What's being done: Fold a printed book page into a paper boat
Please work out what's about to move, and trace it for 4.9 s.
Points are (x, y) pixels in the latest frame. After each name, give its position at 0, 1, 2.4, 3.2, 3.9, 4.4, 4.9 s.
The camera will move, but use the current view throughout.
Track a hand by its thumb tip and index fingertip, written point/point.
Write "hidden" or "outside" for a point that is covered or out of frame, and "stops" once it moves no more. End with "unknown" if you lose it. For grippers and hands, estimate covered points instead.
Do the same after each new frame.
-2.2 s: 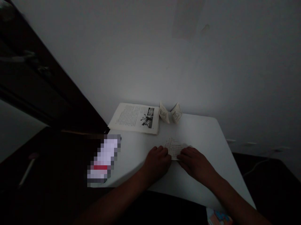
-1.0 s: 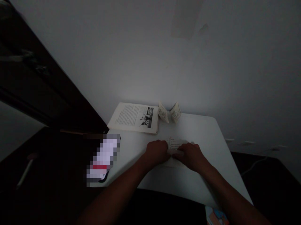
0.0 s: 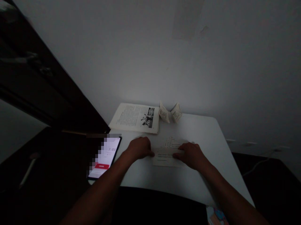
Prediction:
left hand: (152, 155)/(148, 152) (171, 167)/(169, 153) (169, 166)/(171, 153) (169, 169)/(166, 149) (169, 164)/(169, 142) (170, 160)/(168, 140) (161, 151)/(162, 144)
right hand: (175, 154)/(178, 152) (173, 152)/(178, 148) (174, 150)/(173, 150) (180, 157)/(172, 150) (173, 154)/(167, 142) (176, 148)/(172, 138) (177, 149)/(175, 141)

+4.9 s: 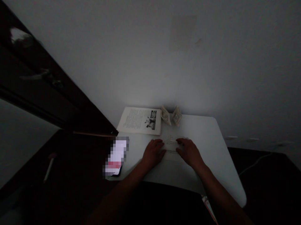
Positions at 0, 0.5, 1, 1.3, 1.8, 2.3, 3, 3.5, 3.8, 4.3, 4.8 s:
printed book page being folded: (171, 149) (169, 149) (169, 148) (170, 153) (173, 152) (171, 149) (165, 143) (166, 154) stops
left hand: (164, 151)/(164, 144) (164, 150)/(163, 144) (165, 152)/(162, 143) (164, 151)/(162, 143) (170, 166)/(167, 149) (159, 153)/(165, 150) (164, 150)/(163, 145) (167, 152)/(165, 145) (167, 142)/(166, 142) stops
right hand: (179, 148)/(176, 141) (175, 151)/(176, 143) (177, 149)/(178, 144) (176, 150)/(179, 148) (178, 147)/(180, 145) (185, 141)/(181, 144) (174, 147)/(174, 144) (174, 147)/(173, 143) (170, 144)/(171, 141) (172, 142)/(170, 142) (174, 142)/(171, 141)

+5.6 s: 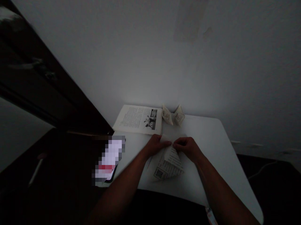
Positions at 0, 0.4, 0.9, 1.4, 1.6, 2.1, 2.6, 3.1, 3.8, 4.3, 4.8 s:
printed book page being folded: (166, 159) (167, 160) (167, 159) (168, 161) (167, 160) (168, 160) (166, 150) (169, 140) (168, 133) (165, 130) (163, 130)
left hand: (171, 144)/(168, 147) (172, 144)/(169, 147) (172, 144)/(169, 147) (172, 146)/(171, 148) (172, 145)/(170, 147) (172, 146)/(170, 148) (164, 133)/(161, 136) (170, 140)/(169, 137) (171, 144)/(169, 137) (169, 139)/(165, 133) (169, 139)/(165, 134)
right hand: (173, 145)/(174, 146) (173, 146)/(173, 144) (175, 143)/(173, 143) (173, 145)/(173, 144) (173, 144)/(174, 144) (173, 145)/(174, 144) (175, 145)/(173, 144) (179, 139)/(176, 138) (174, 143)/(177, 148) (174, 144)/(171, 144) (173, 144)/(172, 146)

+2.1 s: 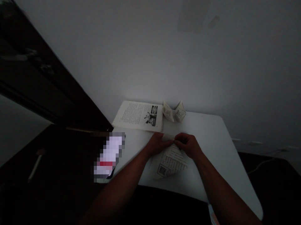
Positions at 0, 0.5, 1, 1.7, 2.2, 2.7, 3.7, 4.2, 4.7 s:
printed book page being folded: (169, 157) (167, 146) (170, 136) (169, 129) (166, 127) stops
left hand: (173, 142)/(171, 145) (165, 130)/(162, 132) (171, 137)/(170, 134) (172, 140)/(170, 133) (170, 135)/(166, 130) stops
right hand: (174, 142)/(175, 141) (176, 142)/(174, 141) (180, 136)/(177, 135) (176, 139)/(178, 145) (175, 141)/(172, 140) (174, 141)/(173, 142) (175, 139)/(175, 139) (173, 140)/(174, 140) (173, 141)/(173, 141)

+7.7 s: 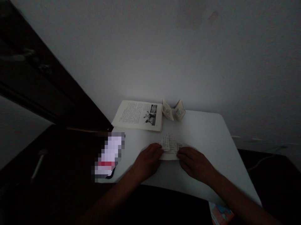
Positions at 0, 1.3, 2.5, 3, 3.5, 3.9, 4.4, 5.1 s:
printed book page being folded: (170, 148) (170, 145) (169, 143) stops
left hand: (158, 159)/(165, 152) (162, 151)/(160, 153) (163, 150)/(160, 146) (163, 151)/(161, 146) (161, 152)/(160, 137) (156, 153)/(156, 138) (148, 151)/(150, 143) (161, 149)/(161, 148)
right hand: (182, 162)/(177, 157) (178, 151)/(177, 151) (169, 150)/(176, 146) (168, 151)/(176, 145) (169, 151)/(176, 145) (168, 151)/(176, 145) (167, 151)/(175, 145) (168, 151)/(172, 143)

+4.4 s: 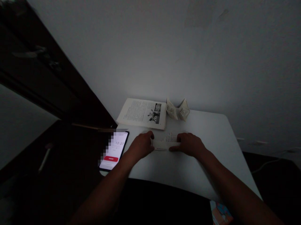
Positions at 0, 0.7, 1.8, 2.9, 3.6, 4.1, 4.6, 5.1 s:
left hand: (152, 148)/(154, 140) (165, 147)/(164, 146) (165, 146)/(165, 146) (164, 146)/(165, 146) (164, 147)/(165, 147) (156, 144)/(155, 136) (159, 148)/(157, 139) (160, 148)/(158, 141)
right hand: (171, 149)/(179, 144) (171, 149)/(175, 142) (178, 150)/(178, 143) (189, 151)/(193, 146) (187, 149)/(189, 148) (186, 149)/(189, 149) (186, 150)/(187, 149) (184, 150)/(185, 144)

